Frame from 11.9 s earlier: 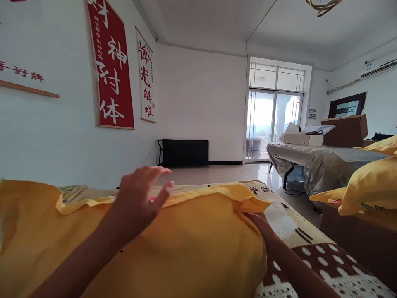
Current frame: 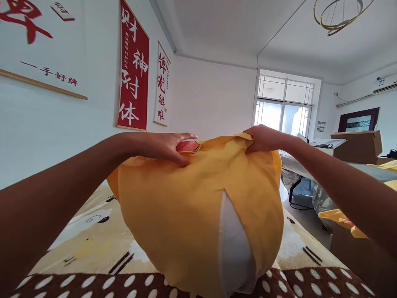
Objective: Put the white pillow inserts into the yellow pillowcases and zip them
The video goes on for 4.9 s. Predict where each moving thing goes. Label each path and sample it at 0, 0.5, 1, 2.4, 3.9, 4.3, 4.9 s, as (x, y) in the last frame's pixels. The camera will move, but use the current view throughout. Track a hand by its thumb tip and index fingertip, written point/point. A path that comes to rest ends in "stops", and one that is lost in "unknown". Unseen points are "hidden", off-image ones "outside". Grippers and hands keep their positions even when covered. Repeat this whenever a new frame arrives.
yellow rabbit-print pillowcase: (195, 211) (200, 225) (208, 167) hidden (192, 256) (195, 265) (199, 280)
white pillow insert: (234, 247) (220, 255) (226, 200) hidden (195, 259) (194, 254) (192, 246)
left hand: (185, 162)/(195, 145) (172, 163)/(167, 164) (166, 137)/(160, 136) unknown
right hand: (248, 154)/(248, 147) (253, 180)/(255, 181) (264, 137)/(262, 134) unknown

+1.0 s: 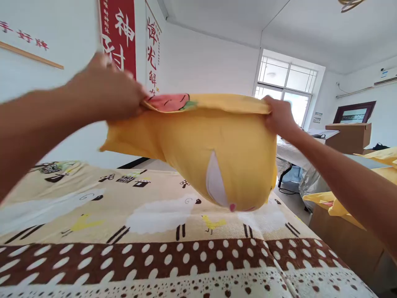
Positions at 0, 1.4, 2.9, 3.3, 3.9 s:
yellow rabbit-print pillowcase: (198, 147) hidden (183, 230) (186, 237) (190, 249)
white pillow insert: (216, 180) hidden (186, 233) (185, 229) (183, 222)

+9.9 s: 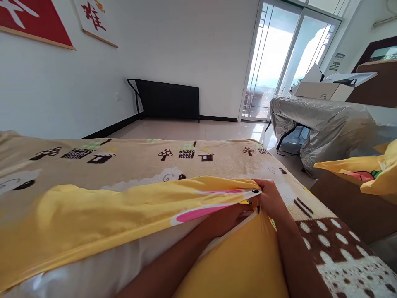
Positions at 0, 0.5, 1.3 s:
right hand: (251, 196)/(242, 192) (252, 193)/(240, 189) (252, 191)/(241, 180)

